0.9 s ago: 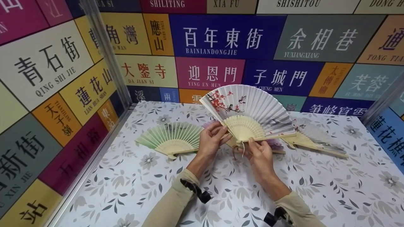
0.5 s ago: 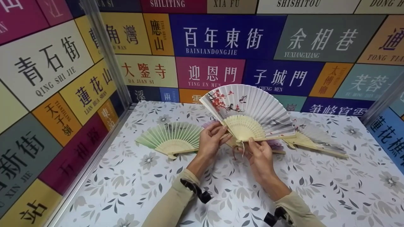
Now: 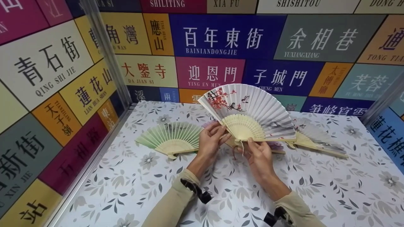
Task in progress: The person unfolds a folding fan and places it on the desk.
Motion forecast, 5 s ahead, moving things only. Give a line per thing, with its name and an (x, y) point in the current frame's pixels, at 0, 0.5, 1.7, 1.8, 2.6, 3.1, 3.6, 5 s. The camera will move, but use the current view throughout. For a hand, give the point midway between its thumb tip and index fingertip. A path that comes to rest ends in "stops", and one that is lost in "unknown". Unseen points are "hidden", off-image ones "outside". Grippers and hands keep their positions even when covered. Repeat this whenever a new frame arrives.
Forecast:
white folding fan with red blossoms: (247, 114) (247, 113) (246, 112) (247, 112) (245, 112) (245, 110) (245, 111) (272, 137)
left hand: (228, 121) (229, 121) (227, 121) (227, 121) (225, 122) (223, 120) (223, 121) (249, 137)
right hand: (252, 134) (252, 134) (250, 135) (250, 136) (251, 135) (252, 134) (253, 135) (278, 155)

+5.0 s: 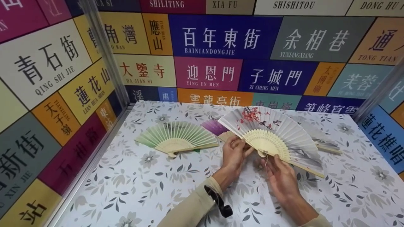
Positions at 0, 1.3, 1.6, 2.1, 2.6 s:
white folding fan with red blossoms: (270, 134) (285, 173) (284, 175) (282, 174) (279, 174)
left hand: (248, 135) (258, 169) (258, 172) (257, 175) (255, 178)
right hand: (276, 151) (296, 190) (297, 193) (295, 198) (295, 199)

